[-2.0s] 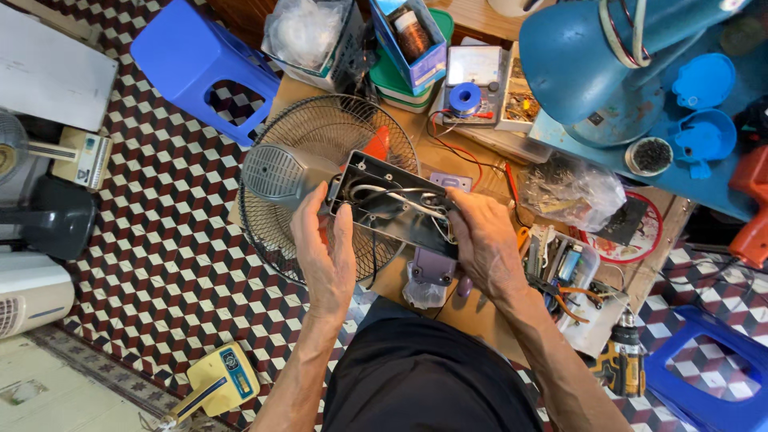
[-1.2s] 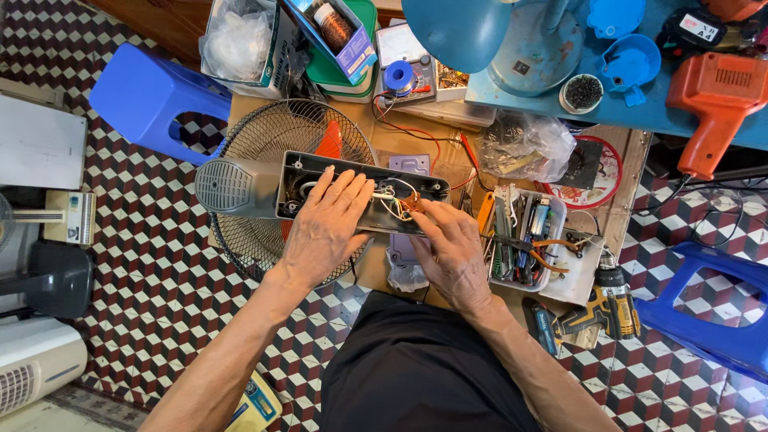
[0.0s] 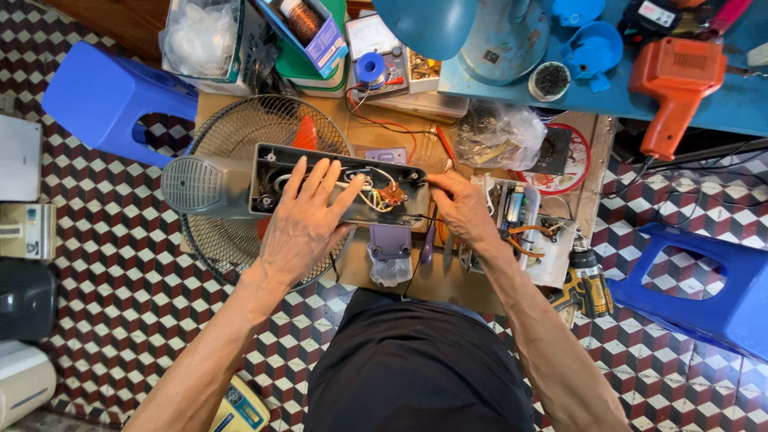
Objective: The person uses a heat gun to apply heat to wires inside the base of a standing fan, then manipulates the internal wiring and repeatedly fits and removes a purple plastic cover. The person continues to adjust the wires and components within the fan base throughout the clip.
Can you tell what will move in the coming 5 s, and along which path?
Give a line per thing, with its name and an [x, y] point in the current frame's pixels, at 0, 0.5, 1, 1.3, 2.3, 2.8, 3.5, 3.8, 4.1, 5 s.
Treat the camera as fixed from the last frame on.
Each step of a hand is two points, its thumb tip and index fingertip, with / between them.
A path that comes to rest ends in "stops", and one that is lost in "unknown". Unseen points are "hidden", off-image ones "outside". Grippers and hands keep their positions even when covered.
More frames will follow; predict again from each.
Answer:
gray fan with orange blades: [252, 184] [253, 189] [253, 189] [253, 189] [253, 189] [253, 189] [253, 189] [253, 189] [253, 189] [240, 172]
purple plastic cover: [389, 233] [389, 233] [389, 233] [404, 235] [393, 259] [405, 286] [414, 286] [403, 219] [398, 189] [371, 157]
black power cord: [420, 217] [456, 228] [324, 159] stops
left hand: [348, 228]/[360, 178] [346, 235]/[348, 205] [398, 252]/[386, 235] [406, 226]/[380, 218] [378, 298]/[389, 296] [390, 343]/[398, 342] [353, 283]/[373, 277] [343, 242]/[357, 236] [343, 221]/[352, 209] [242, 186]/[242, 170]
right hand: [431, 187]/[423, 176] [501, 230]/[509, 208] [529, 345]/[523, 333] [467, 385]/[468, 373] [391, 197]/[389, 190] [404, 277]/[410, 261] [429, 278]/[423, 259] [485, 241]/[468, 230] [476, 205]/[467, 190] [455, 165]/[447, 157]

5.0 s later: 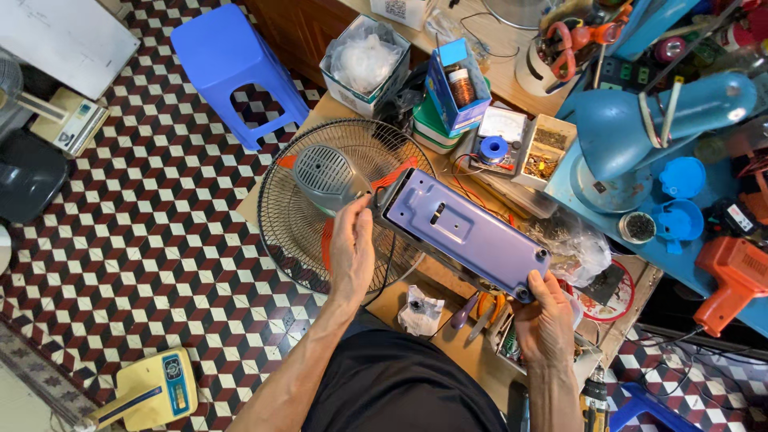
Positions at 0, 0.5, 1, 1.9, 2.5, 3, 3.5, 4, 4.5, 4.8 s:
gray fan with orange blades: [366, 199] [358, 196] [367, 198] [370, 201] [369, 201] [380, 210] stops
purple plastic cover: [466, 234] [467, 232] [486, 236] [497, 243] [482, 241] [514, 347] [458, 327] [480, 341] [462, 333] [460, 330]
left hand: [367, 213]/[367, 198] [399, 210]/[382, 188] [417, 233]/[382, 190] [395, 219]/[389, 203] [392, 219]/[388, 206] [389, 244]/[383, 210] [376, 245]/[381, 221] [372, 250]/[380, 227] [375, 257]/[381, 228] [380, 253]/[384, 227]
right hand: [538, 277]/[531, 266] [535, 274]/[527, 267] [551, 280]/[548, 271] [552, 297]/[551, 286] [533, 294]/[529, 283] [572, 391]/[570, 367] [504, 351]/[499, 339] [499, 352]/[497, 342] [469, 340]/[458, 338] [465, 348]/[462, 353]

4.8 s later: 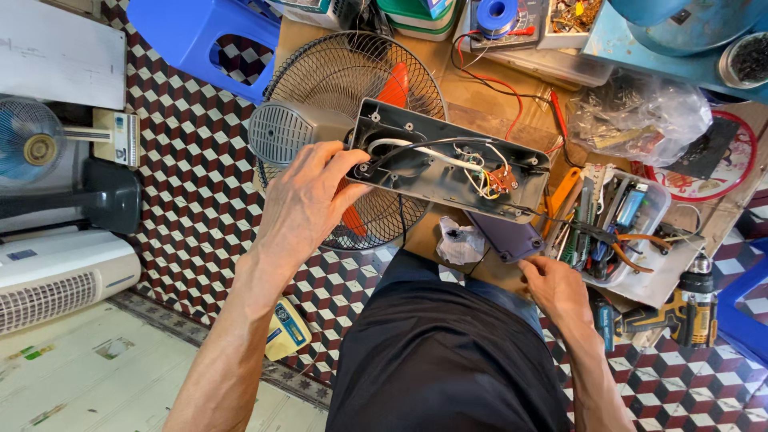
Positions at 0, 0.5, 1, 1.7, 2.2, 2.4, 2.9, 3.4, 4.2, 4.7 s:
gray fan with orange blades: [350, 139] [335, 121] [335, 134] [340, 133] [339, 132] [354, 135] [348, 141] [338, 134] [330, 131] [337, 132]
purple plastic cover: [508, 236] [468, 237] stops
black power cord: [420, 144] [399, 138] [402, 141] [361, 148] [368, 161] [382, 171] [361, 175] [372, 171] [372, 164] [389, 168]
left hand: [367, 189]/[361, 156] [373, 171]/[365, 130] [380, 178]/[346, 134] [386, 178]/[364, 150] [351, 151]/[371, 158] [365, 129]/[363, 156] [348, 113]/[359, 132] [345, 138]/[356, 139] [366, 170]/[337, 132] [367, 173]/[342, 147]
right hand: [517, 255]/[516, 259] [411, 159]/[406, 151] [411, 162]/[413, 156] [385, 163]/[388, 148] [387, 184]/[398, 161] [383, 196]/[393, 166] [379, 200]/[378, 169] [393, 185]/[399, 166] [398, 176]/[408, 171] [417, 177]/[418, 172]

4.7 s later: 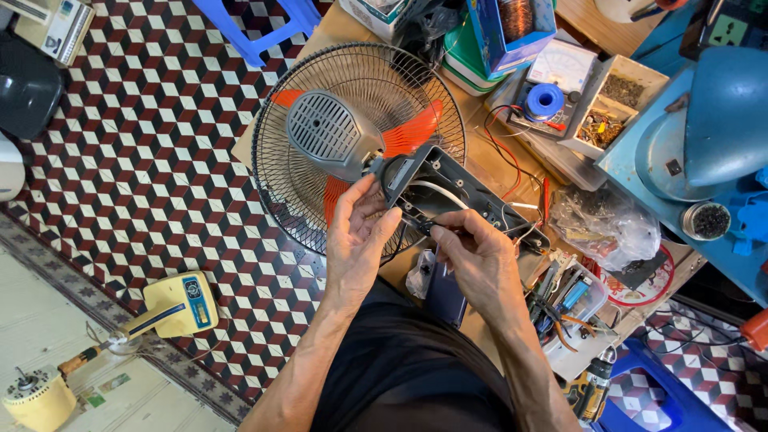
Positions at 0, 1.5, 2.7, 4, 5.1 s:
black power cord: [426, 223] [422, 242] [422, 240] [425, 222] [412, 171]
left hand: [395, 214]/[374, 178] [412, 236]/[380, 196] [411, 233]/[381, 187] [418, 214]/[379, 170] [436, 185]/[391, 141]
right hand: [435, 233]/[435, 226] [427, 244]/[432, 243] [425, 251]/[429, 243] [428, 230]/[434, 220] [420, 170]/[423, 160]

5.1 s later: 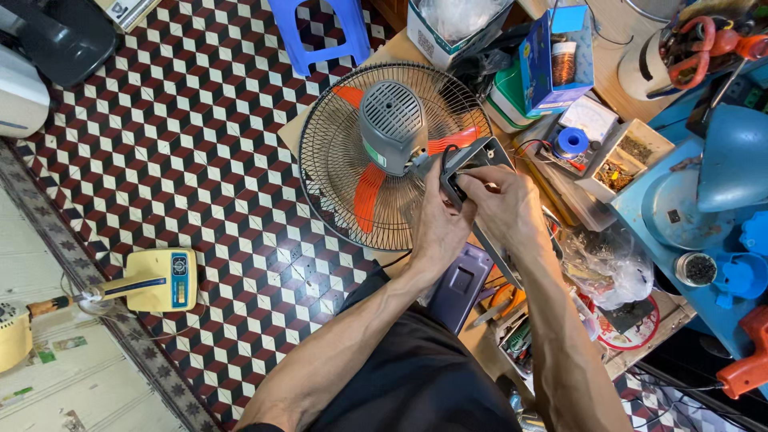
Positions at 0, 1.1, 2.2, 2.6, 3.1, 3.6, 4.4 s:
gray fan with orange blades: [426, 162] [429, 167] [430, 180] [432, 178] [429, 177] stops
black power cord: [457, 182] [495, 216] [458, 245] [487, 246] [474, 247] [461, 243] [449, 242]
left hand: [476, 198]/[444, 154] [466, 206]/[444, 164] [449, 226]/[426, 185] [447, 227]/[426, 184] [442, 227]/[422, 183] [436, 229]/[416, 187] [434, 240]/[418, 198]
right hand: [466, 182]/[468, 175] [519, 235]/[512, 224] [471, 273]/[470, 249] [520, 276]/[535, 258] [494, 271]/[503, 259] [474, 269]/[484, 244] [459, 261]/[459, 239]

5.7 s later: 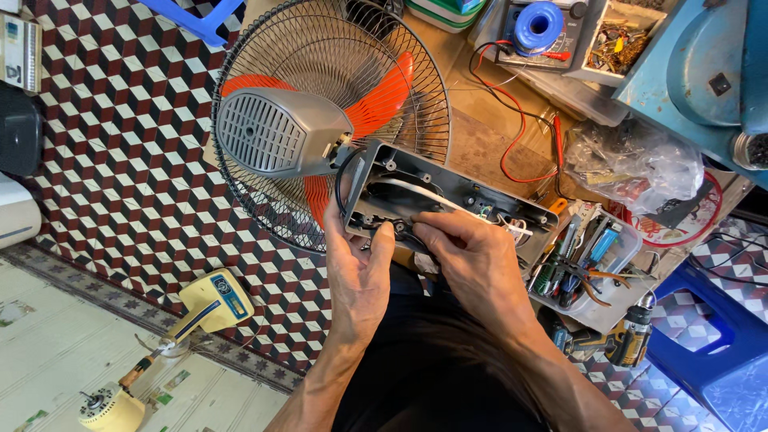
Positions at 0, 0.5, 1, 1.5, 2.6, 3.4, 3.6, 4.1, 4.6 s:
gray fan with orange blades: [344, 152] [344, 154] [342, 152] [340, 151] [335, 145] [330, 140] [329, 142] [331, 135] [333, 134]
black power cord: [406, 226] [406, 220] [403, 224] [405, 219] [405, 200] [407, 191] [404, 193] [426, 187] [435, 185]
left hand: [387, 230]/[352, 184] [392, 229]/[354, 178] [389, 229]/[351, 177] [395, 228]/[356, 176] [393, 196]/[352, 148] [393, 178]/[356, 128] [386, 176]/[351, 125] [409, 183]/[377, 155] [409, 170]/[397, 155]
right hand: [419, 232]/[418, 218] [421, 227]/[419, 216] [414, 225]/[412, 216] [415, 220]/[407, 208] [419, 214]/[415, 197] [445, 226]/[416, 198] [447, 224]/[420, 193] [444, 229]/[448, 195] [441, 227]/[444, 194]

